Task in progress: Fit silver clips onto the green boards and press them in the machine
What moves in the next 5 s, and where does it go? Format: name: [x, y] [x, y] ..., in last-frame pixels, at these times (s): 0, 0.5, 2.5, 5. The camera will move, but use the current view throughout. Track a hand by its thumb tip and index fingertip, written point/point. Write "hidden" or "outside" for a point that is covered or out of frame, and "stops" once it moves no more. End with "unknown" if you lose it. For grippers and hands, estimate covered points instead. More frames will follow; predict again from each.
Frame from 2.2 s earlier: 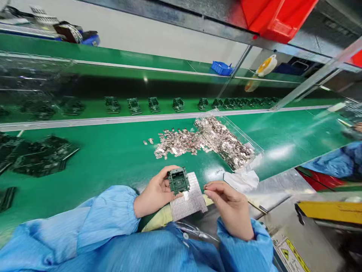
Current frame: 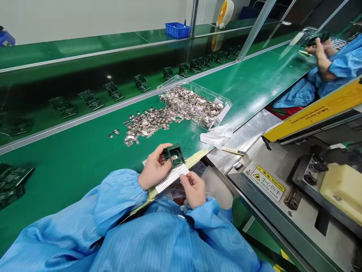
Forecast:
green board: [174, 156] [176, 157] outside hidden
sheet of silver strips: [169, 175] [169, 174] hidden [158, 157]
left hand: [174, 158]/[173, 147] [173, 161]/[174, 147] outside [161, 74]/[151, 60]
right hand: [183, 174]/[182, 181] [183, 176]/[179, 185] outside unknown

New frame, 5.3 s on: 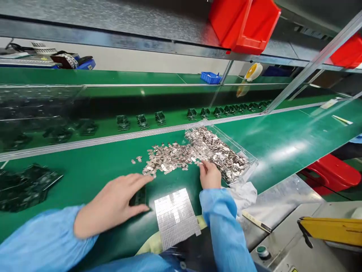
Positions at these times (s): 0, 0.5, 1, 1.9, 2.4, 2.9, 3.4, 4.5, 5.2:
green board: [139, 196] [117, 218] [164, 211] [177, 220] [181, 230] [177, 232] [178, 243] [185, 216] [184, 220]
sheet of silver strips: [176, 217] [176, 217] [176, 217] [176, 217] [176, 217] [176, 217] [176, 217] [172, 237] [169, 216]
left hand: [150, 201]/[156, 176] [119, 229]/[112, 193] [169, 230]/[163, 197] [177, 237]/[179, 208] [176, 235]/[183, 214] [176, 233]/[180, 218] [178, 244]/[181, 227] [180, 220]/[184, 206] [182, 221]/[185, 207]
right hand: [201, 165]/[200, 163] [203, 171]/[200, 169] [207, 196]/[203, 195] [187, 231]/[192, 223] [183, 231]/[190, 225] [181, 233]/[190, 226] [179, 244]/[191, 240] [191, 237]/[184, 245] [199, 249]/[195, 245]

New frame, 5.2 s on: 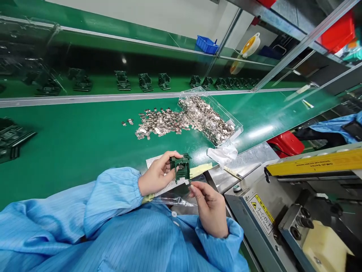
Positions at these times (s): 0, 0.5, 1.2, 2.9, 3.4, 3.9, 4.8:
green board: hidden hidden outside [247, 168] [190, 79] stops
green board: [180, 168] [186, 176] outside hidden hidden hidden hidden
green board: [164, 81] [164, 81] hidden hidden hidden hidden [109, 167]
left hand: [179, 169]/[182, 159] [179, 177]/[186, 166] outside/[288, 249] [234, 173]/[248, 153] [195, 81]/[187, 75] [192, 77]/[185, 65] [118, 179]/[105, 145]
right hand: [192, 187]/[189, 186] [186, 175]/[185, 179] outside unknown

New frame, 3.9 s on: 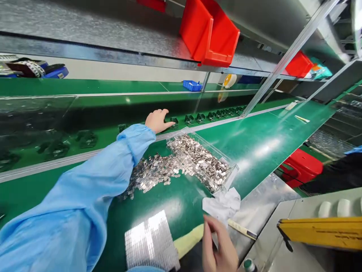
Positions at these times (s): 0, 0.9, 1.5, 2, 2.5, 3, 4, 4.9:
green board: hidden [68, 262] [137, 253] [142, 264] outside outside outside [162, 237]
sheet of silver strips: [150, 243] [150, 243] [150, 243] [150, 243] [150, 243] [150, 243] [150, 243] [150, 264]
left hand: [173, 125]/[166, 115] outside/[74, 223] outside/[148, 224] outside/[153, 237] outside/[155, 243] [147, 269]/[153, 246] outside [158, 237]/[164, 219]

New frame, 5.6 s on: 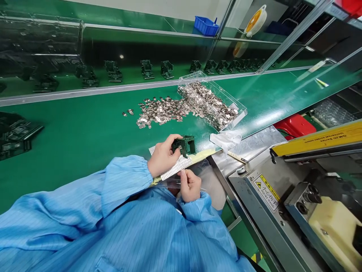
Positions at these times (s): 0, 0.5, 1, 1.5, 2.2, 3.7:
green board: [184, 146] [185, 147] [185, 147] [185, 147] [186, 146] outside
left hand: [177, 150]/[182, 139] [178, 151]/[183, 140] [178, 151]/[183, 140] [178, 151]/[183, 141] [183, 152]/[185, 141] outside
right hand: [182, 171]/[177, 177] [182, 170]/[180, 180] [182, 171]/[178, 178] [183, 171]/[179, 179] [191, 178]/[188, 178] outside

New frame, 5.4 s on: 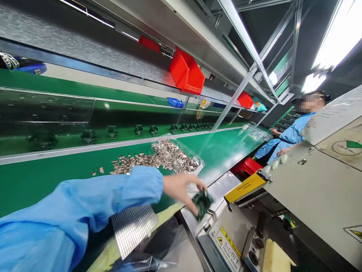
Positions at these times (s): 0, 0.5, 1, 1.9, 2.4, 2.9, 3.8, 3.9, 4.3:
green board: [202, 203] [166, 127] stops
green board: hidden hidden [157, 119] [64, 216] [135, 186] [142, 199] [143, 212] [142, 214] [146, 230]
left hand: [197, 215]/[207, 193] [169, 130]/[164, 124] [160, 130]/[156, 118] [70, 220]/[58, 199] [145, 194]/[135, 183] [144, 208]/[142, 189] [143, 210]/[145, 200] [143, 211]/[144, 201] [144, 226]/[149, 214]

